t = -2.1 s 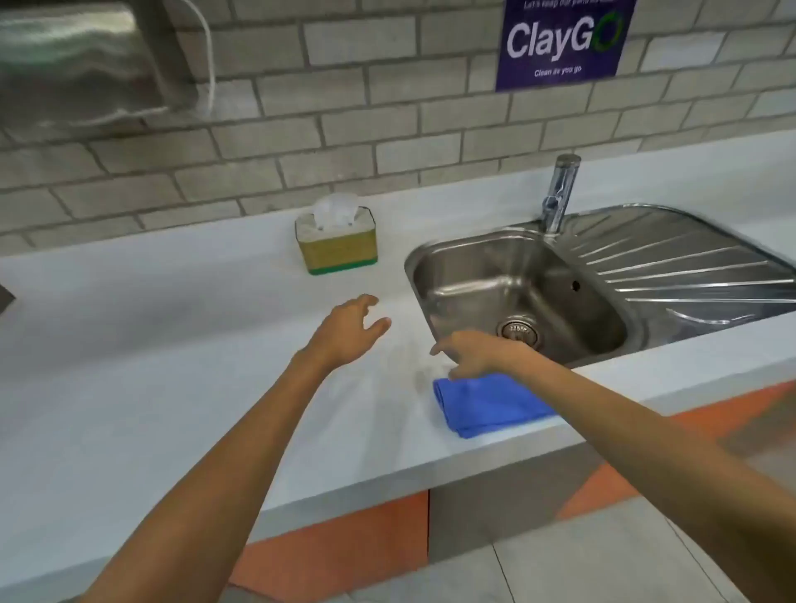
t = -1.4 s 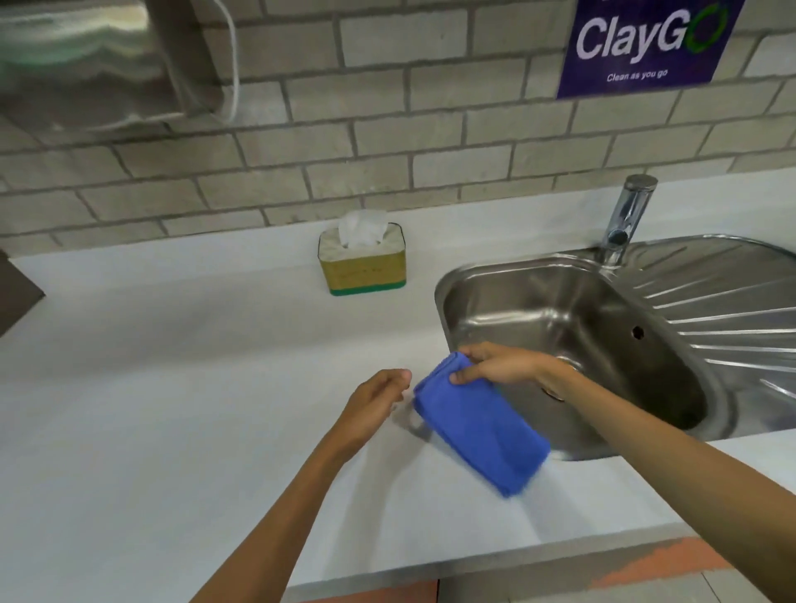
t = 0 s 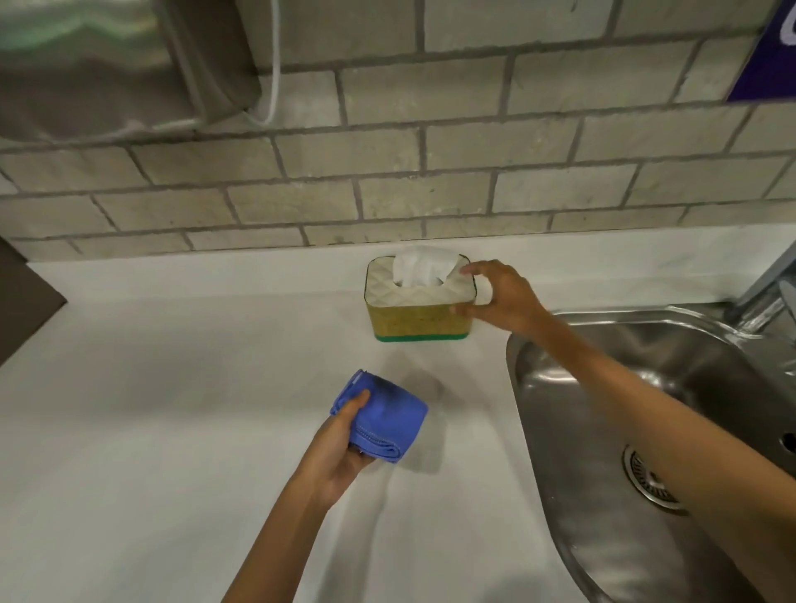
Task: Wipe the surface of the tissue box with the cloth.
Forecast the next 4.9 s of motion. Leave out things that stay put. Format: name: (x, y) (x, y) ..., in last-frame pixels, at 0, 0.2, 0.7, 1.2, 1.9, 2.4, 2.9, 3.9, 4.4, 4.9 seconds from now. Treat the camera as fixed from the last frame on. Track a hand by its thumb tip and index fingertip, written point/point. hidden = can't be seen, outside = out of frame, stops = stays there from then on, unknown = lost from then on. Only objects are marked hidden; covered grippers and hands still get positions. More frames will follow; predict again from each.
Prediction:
blue cloth: (383, 416) (364, 405) (365, 393) (334, 406) (241, 496) (384, 433) (412, 445) (445, 460) (460, 459) (439, 453)
yellow and green tissue box: (420, 300) (420, 300) (420, 298) (421, 324) (421, 435) (433, 428) (426, 416) (409, 430) (404, 425) (405, 420)
left hand: (366, 394)/(382, 392) (345, 386)/(364, 382) (344, 376)/(364, 372) (322, 400)/(343, 391) (239, 468)/(250, 438) (362, 466)/(372, 397) (400, 484)/(418, 431) (447, 497)/(465, 451) (466, 505)/(491, 449) (440, 488)/(461, 435)
right hand: (450, 311)/(460, 274) (457, 315)/(466, 247) (448, 315)/(435, 244) (440, 334)/(437, 268) (451, 428)/(447, 375) (464, 418)/(456, 382) (458, 407)/(448, 371) (451, 412)/(450, 409) (444, 407)/(450, 409) (440, 408)/(435, 399)

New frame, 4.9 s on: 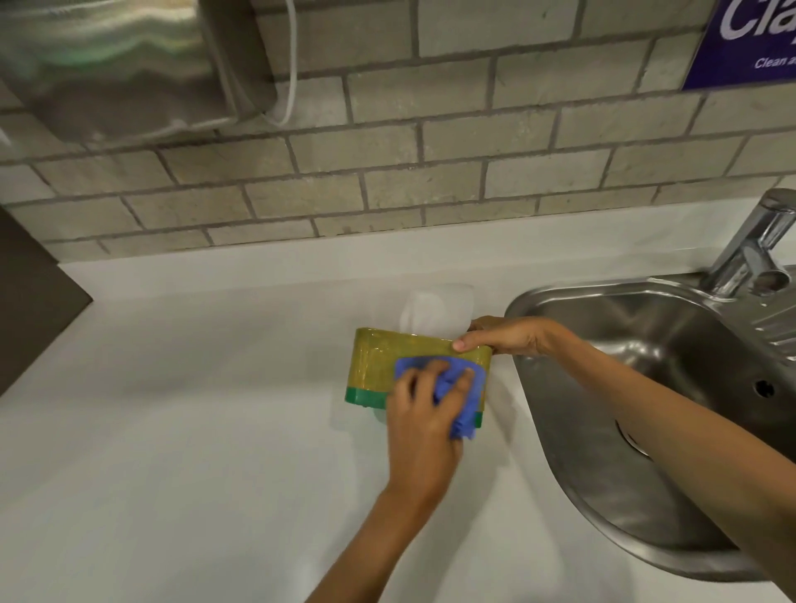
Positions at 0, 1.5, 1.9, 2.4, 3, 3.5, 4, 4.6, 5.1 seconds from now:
blue cloth: (448, 388) (358, 436) (363, 438) (361, 370) (373, 329) (332, 371) (355, 387) (360, 417) (346, 402)
yellow and green tissue box: (417, 369) (429, 387) (429, 385) (429, 361) (433, 342) (402, 377) (426, 363) (427, 368) (424, 377)
left hand: (450, 423)/(466, 375) (359, 429)/(356, 410) (361, 431)/(359, 409) (356, 369)/(363, 344) (370, 341)/(365, 306) (332, 388)/(328, 354) (353, 388)/(354, 367) (356, 411)/(354, 388) (344, 398)/(342, 376)
right hand: (446, 359)/(442, 355) (474, 431)/(487, 316) (456, 430)/(449, 334) (460, 331)/(447, 334) (460, 313)/(454, 336) (393, 370)/(435, 365) (380, 397)/(434, 365) (484, 336)/(477, 342) (472, 419)/(475, 314)

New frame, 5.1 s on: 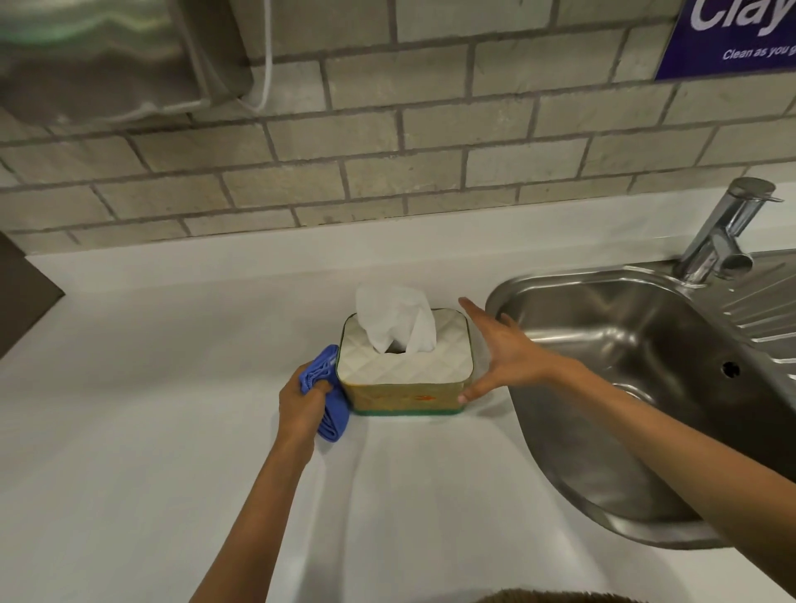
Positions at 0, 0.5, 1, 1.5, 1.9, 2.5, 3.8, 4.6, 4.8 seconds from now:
blue cloth: (328, 390) (324, 355) (364, 318) (388, 319) (393, 322) (406, 355) (364, 385) (354, 397) (354, 398)
yellow and green tissue box: (405, 363) (408, 350) (411, 330) (409, 332) (404, 333) (400, 335) (408, 340) (413, 352) (413, 352)
left hand: (327, 386)/(324, 364) (324, 350)/(321, 327) (357, 343)/(356, 303) (392, 353)/(396, 309) (396, 354)/(401, 311) (415, 387)/(427, 345) (358, 379)/(360, 356) (349, 390)/(350, 370) (349, 391)/(350, 367)
right hand: (453, 402)/(456, 300) (443, 340)/(453, 297) (443, 317)/(454, 296) (439, 314)/(450, 295) (435, 319)/(449, 295) (438, 323)/(451, 297) (429, 359)/(469, 272) (456, 387)/(470, 327) (450, 396)/(462, 327)

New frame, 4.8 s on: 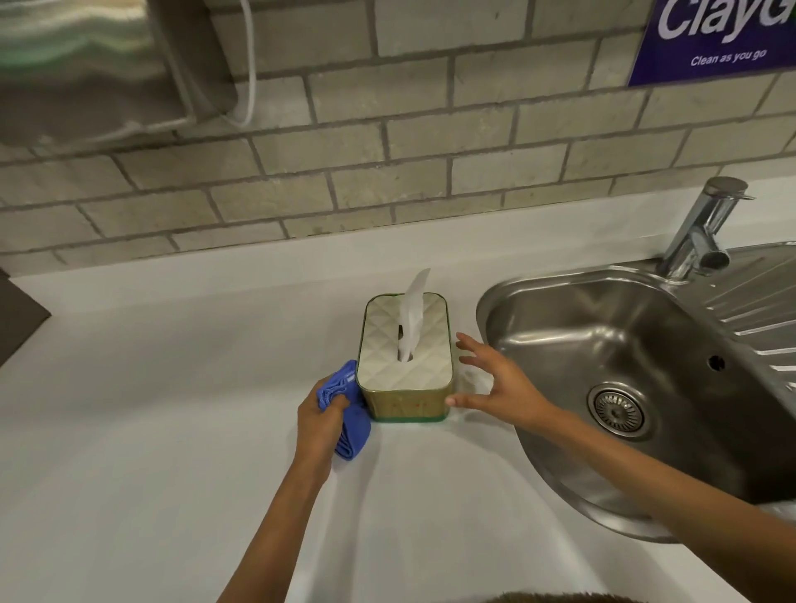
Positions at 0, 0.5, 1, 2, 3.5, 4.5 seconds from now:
blue cloth: (348, 408) (333, 377) (328, 353) (378, 317) (361, 344) (332, 425)
yellow and green tissue box: (405, 359) (404, 357) (394, 338) (396, 337) (389, 335) (388, 374)
left hand: (344, 401)/(343, 377) (328, 366)/(338, 346) (320, 344)/(328, 320) (373, 350)/(381, 306) (371, 374)/(376, 332) (325, 416)/(331, 395)
right hand: (443, 402)/(454, 332) (444, 343)/(440, 307) (429, 304)/(426, 305) (421, 297)/(411, 290) (416, 297)/(404, 290) (415, 406)/(405, 381)

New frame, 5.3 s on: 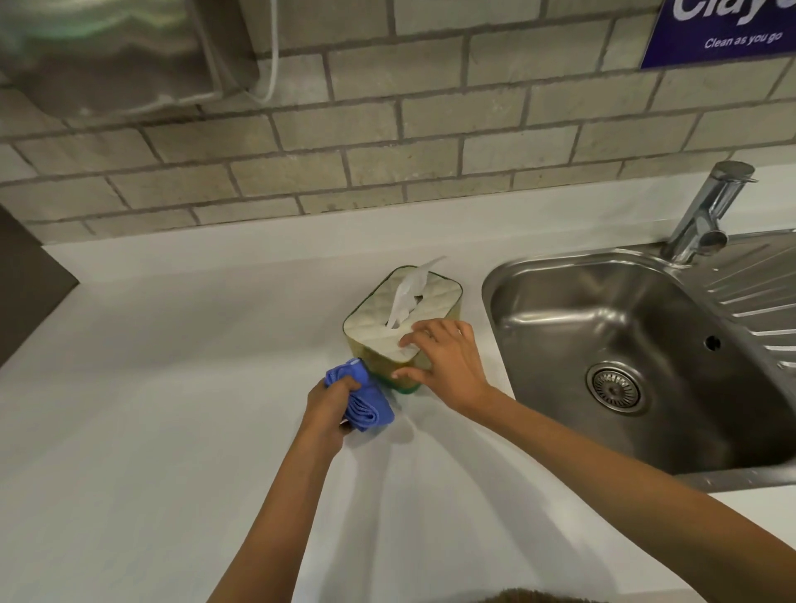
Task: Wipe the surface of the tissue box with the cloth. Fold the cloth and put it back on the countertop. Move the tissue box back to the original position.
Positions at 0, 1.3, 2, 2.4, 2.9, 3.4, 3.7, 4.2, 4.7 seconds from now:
blue cloth: (361, 397) (421, 331) (509, 402) (572, 462) (606, 512) (602, 523) (602, 523) (602, 523) hidden
yellow and green tissue box: (400, 326) (409, 329) (409, 329) (409, 329) (409, 329) (409, 329) (412, 329) (404, 273) (406, 253)
left hand: (357, 387)/(355, 378) (454, 329)/(420, 292) (529, 382)/(505, 376) (511, 455)/(518, 450) (547, 489)/(532, 466) (346, 363)/(348, 357) (350, 336)/(364, 332) (352, 273)/(365, 273) (360, 253)/(369, 253)
right hand: (395, 370)/(406, 343) (452, 338)/(433, 323) (527, 428)/(521, 416) (659, 452)/(648, 455) (675, 483)/(680, 450) (493, 352)/(504, 329) (471, 330)/(465, 321) (451, 279)/(445, 279) (448, 258)/(445, 260)

